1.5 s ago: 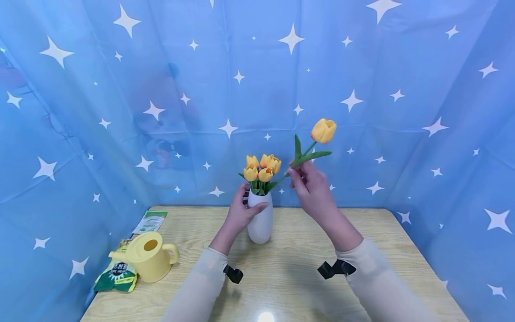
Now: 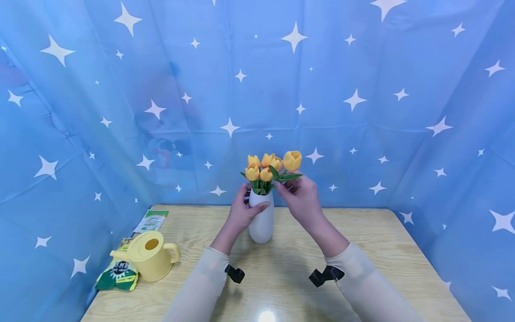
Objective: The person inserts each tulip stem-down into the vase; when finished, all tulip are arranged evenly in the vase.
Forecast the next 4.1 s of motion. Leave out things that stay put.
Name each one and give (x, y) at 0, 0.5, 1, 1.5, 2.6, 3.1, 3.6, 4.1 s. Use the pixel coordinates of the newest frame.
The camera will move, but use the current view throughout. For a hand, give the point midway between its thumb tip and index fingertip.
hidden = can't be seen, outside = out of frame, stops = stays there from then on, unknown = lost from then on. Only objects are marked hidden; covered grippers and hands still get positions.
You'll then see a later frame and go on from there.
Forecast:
yellow tulip with green leaves: (291, 165) (278, 170) (276, 171) (274, 175) (276, 178) stops

